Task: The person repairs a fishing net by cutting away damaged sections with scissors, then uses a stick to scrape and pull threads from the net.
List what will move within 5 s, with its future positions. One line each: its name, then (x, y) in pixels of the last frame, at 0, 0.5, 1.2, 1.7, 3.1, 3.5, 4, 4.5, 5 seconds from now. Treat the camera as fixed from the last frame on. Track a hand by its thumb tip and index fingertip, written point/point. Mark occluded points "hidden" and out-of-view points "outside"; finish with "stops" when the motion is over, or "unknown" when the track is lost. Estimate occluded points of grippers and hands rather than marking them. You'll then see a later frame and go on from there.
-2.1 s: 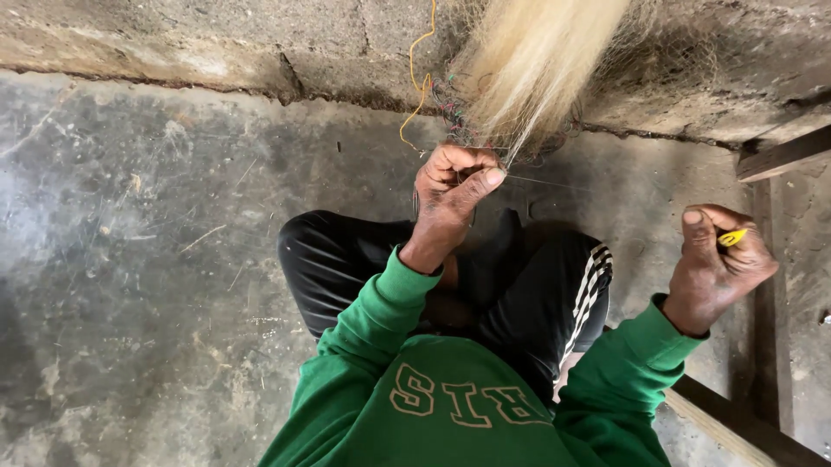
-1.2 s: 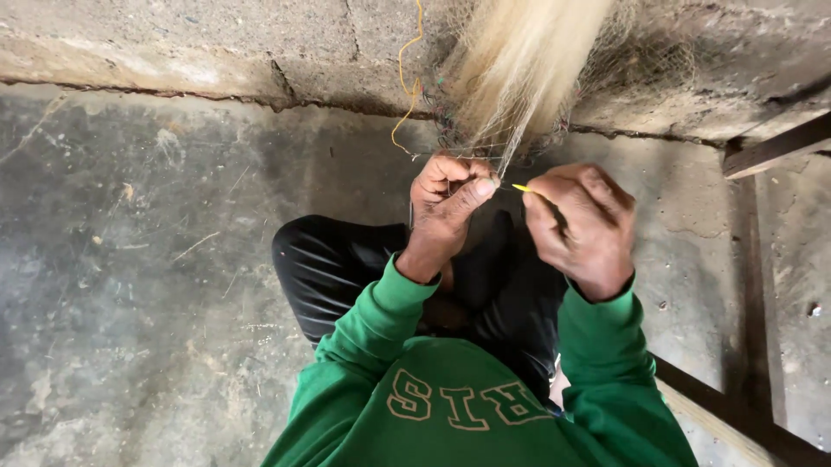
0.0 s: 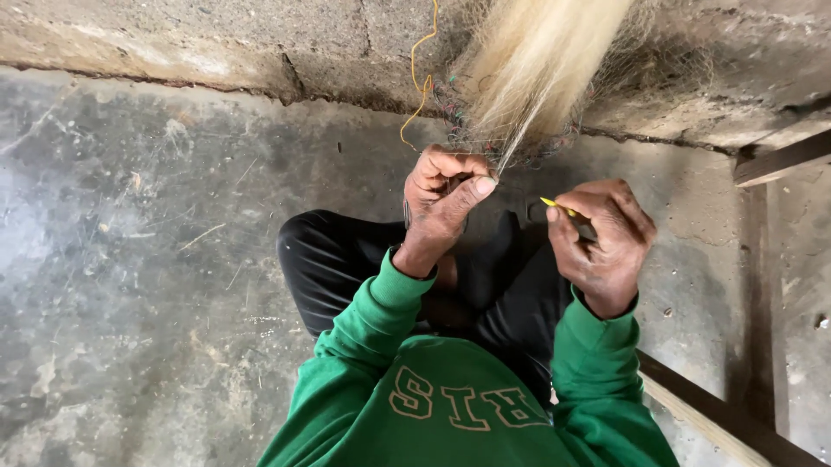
yellow netting needle stick: (553, 204) (521, 176) (499, 177) (482, 176) (644, 316) (604, 215) (517, 274) (623, 270) (609, 240)
left hand: (490, 182)/(462, 178) (487, 183)/(463, 173) (493, 185)/(467, 174) (491, 186)/(470, 180) (485, 176)/(461, 166) (484, 179)/(452, 176) (491, 178)/(463, 169) (484, 177)/(452, 174) (477, 174)/(442, 174)
right hand: (557, 201)/(557, 204) (534, 170)/(529, 178) (511, 174)/(510, 178) (487, 170)/(483, 165) (619, 316)/(607, 308) (586, 211)/(595, 209) (508, 279)/(502, 245) (619, 271)/(599, 247) (602, 239)/(609, 235)

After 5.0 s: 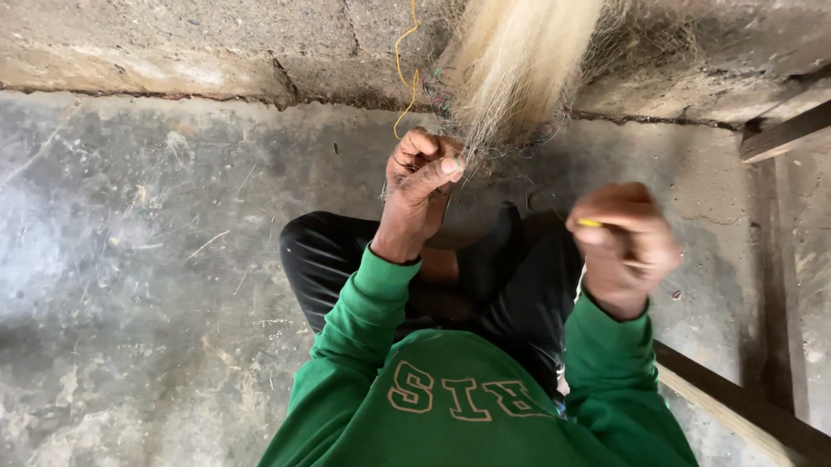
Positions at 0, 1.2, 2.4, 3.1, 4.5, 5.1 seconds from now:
yellow netting needle stick: (591, 223) (575, 349) (490, 179) (618, 230) (576, 232) (500, 179)
right hand: (583, 222)/(591, 218) (570, 361)/(550, 337) (497, 181)/(499, 182) (603, 245)/(582, 257) (575, 242)/(556, 228) (510, 171)/(510, 176)

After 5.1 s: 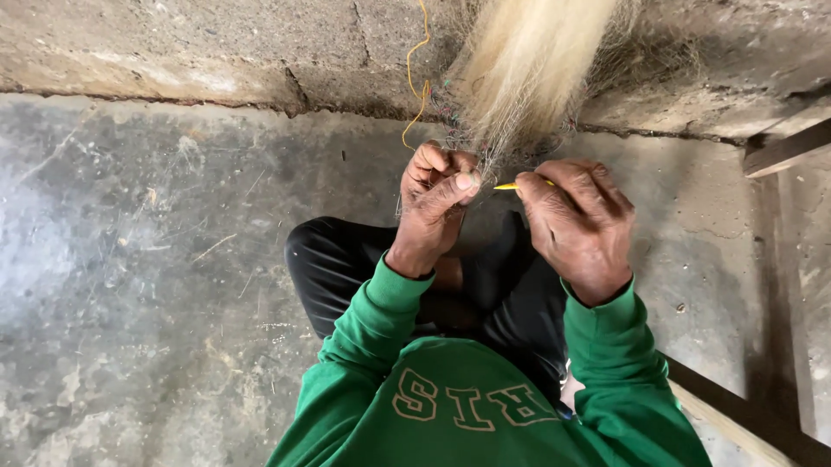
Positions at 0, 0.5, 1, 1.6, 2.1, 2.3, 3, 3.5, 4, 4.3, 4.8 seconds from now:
yellow netting needle stick: (510, 187) (505, 179) (563, 220) (590, 225) (565, 300) (513, 400) (432, 328) (474, 184) (478, 196) (487, 193) (461, 196)
left hand: (471, 180)/(442, 174) (463, 180)/(436, 174) (466, 180)/(438, 174) (480, 183)/(443, 184) (466, 176)/(427, 177) (474, 186)/(436, 182) (431, 198)/(440, 184) (368, 206)/(429, 174) (376, 184)/(441, 162) (377, 181)/(442, 163) (394, 173)/(456, 160)
right hand: (520, 179)/(520, 184) (517, 173)/(517, 176) (556, 234)/(535, 216) (612, 234)/(608, 228) (553, 303)/(553, 286) (505, 406)/(468, 384) (424, 351)/(419, 319) (482, 186)/(487, 189) (470, 205)/(485, 192) (478, 205)/(496, 179) (462, 202)/(459, 183)

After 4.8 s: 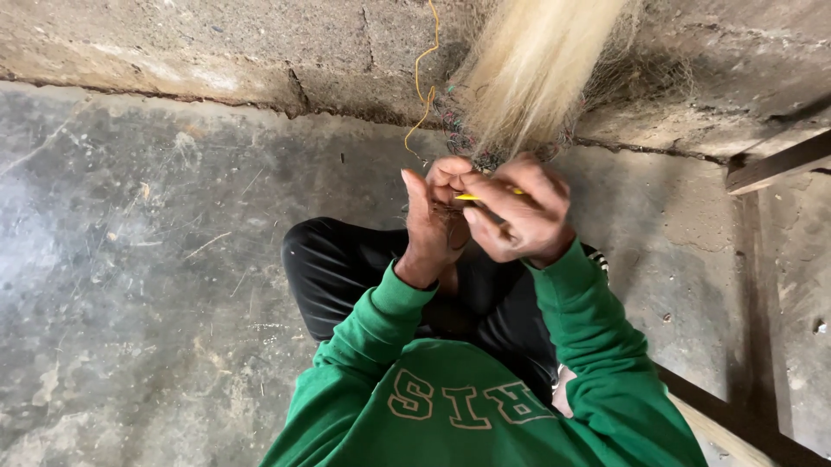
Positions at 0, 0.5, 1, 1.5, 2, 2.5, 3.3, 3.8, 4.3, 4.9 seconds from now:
yellow netting needle stick: (473, 197) (703, 274) (679, 361) (792, 308) (401, 363) (501, 272) (495, 172) (478, 177) (323, 431) (506, 216)
cream fishing net: (532, 78) (534, 81) (538, 87) (538, 82) (543, 79) (539, 68) (542, 62) (534, 69) (533, 88) (533, 84)
left hand: (402, 175)/(463, 164) (446, 185)/(455, 146) (397, 173)/(443, 130) (411, 180)/(459, 138) (485, 225)/(462, 160) (480, 204)/(429, 136) (485, 209)/(432, 135) (480, 212)/(439, 140) (494, 198)/(451, 130) (413, 184)/(426, 132)
right hand: (473, 203)/(471, 184) (692, 264)/(689, 262) (614, 342)/(607, 367) (734, 334)/(717, 301) (399, 359)/(379, 323) (503, 293)/(495, 249) (521, 161)/(512, 175) (475, 178)/(472, 150) (326, 414)/(318, 410) (505, 230)/(502, 222)

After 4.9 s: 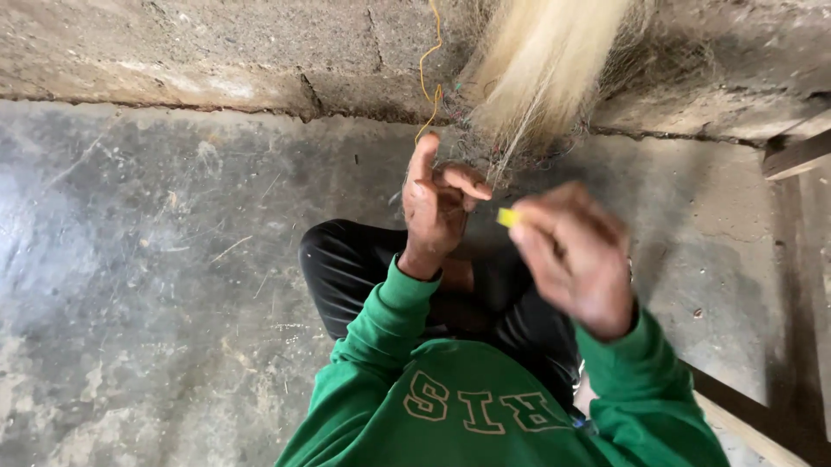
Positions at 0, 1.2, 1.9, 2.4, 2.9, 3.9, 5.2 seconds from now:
yellow netting needle stick: (509, 217) (442, 257) (415, 368) (367, 433) (359, 435) (360, 446) (535, 177)
cream fishing net: (536, 78) (549, 78) (556, 74) (552, 81) (556, 83) (556, 79) (558, 63)
left hand: (417, 186)/(428, 133) (438, 186)/(450, 144) (442, 185)/(452, 139) (458, 190)/(462, 142) (486, 204)/(473, 144) (478, 214)/(466, 150) (468, 161)/(484, 164)
right hand: (507, 232)/(505, 223) (458, 246)/(443, 236) (430, 335)/(401, 327) (367, 435)/(344, 426) (362, 438)/(335, 430) (370, 455)/(343, 458) (555, 176)/(549, 171)

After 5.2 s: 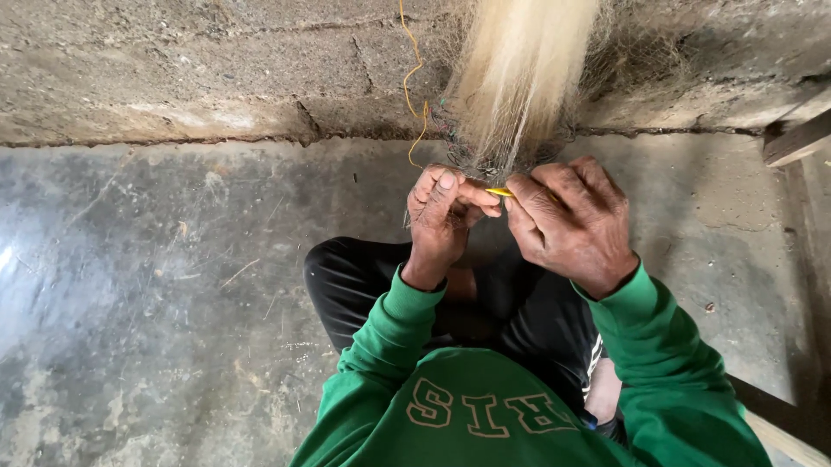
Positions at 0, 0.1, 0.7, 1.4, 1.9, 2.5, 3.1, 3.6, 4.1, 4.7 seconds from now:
yellow netting needle stick: (500, 192) (499, 191) (485, 192) (536, 233) (750, 128) (653, 218) (477, 361) (478, 355) outside (451, 442)
cream fishing net: (519, 80) (519, 81) (518, 75) (512, 82) (515, 85) (517, 86) (513, 91) (498, 93) (476, 98) (447, 93)
left hand: (444, 179)/(460, 181) (448, 180)/(462, 182) (462, 175)/(471, 188) (480, 170)/(495, 185) (475, 167)/(479, 174) (469, 164)/(469, 169) (413, 176)/(443, 148) (384, 175)/(427, 157) (379, 198)/(437, 183) (370, 189)/(419, 167)
right hand: (518, 190)/(513, 185) (516, 189)/(511, 186) (483, 189)/(481, 172) (530, 236)/(511, 224) (675, 132)/(696, 149) (636, 230)/(622, 221) (487, 355)/(456, 341) (467, 349)/(445, 323) outside (448, 440)/(459, 452)

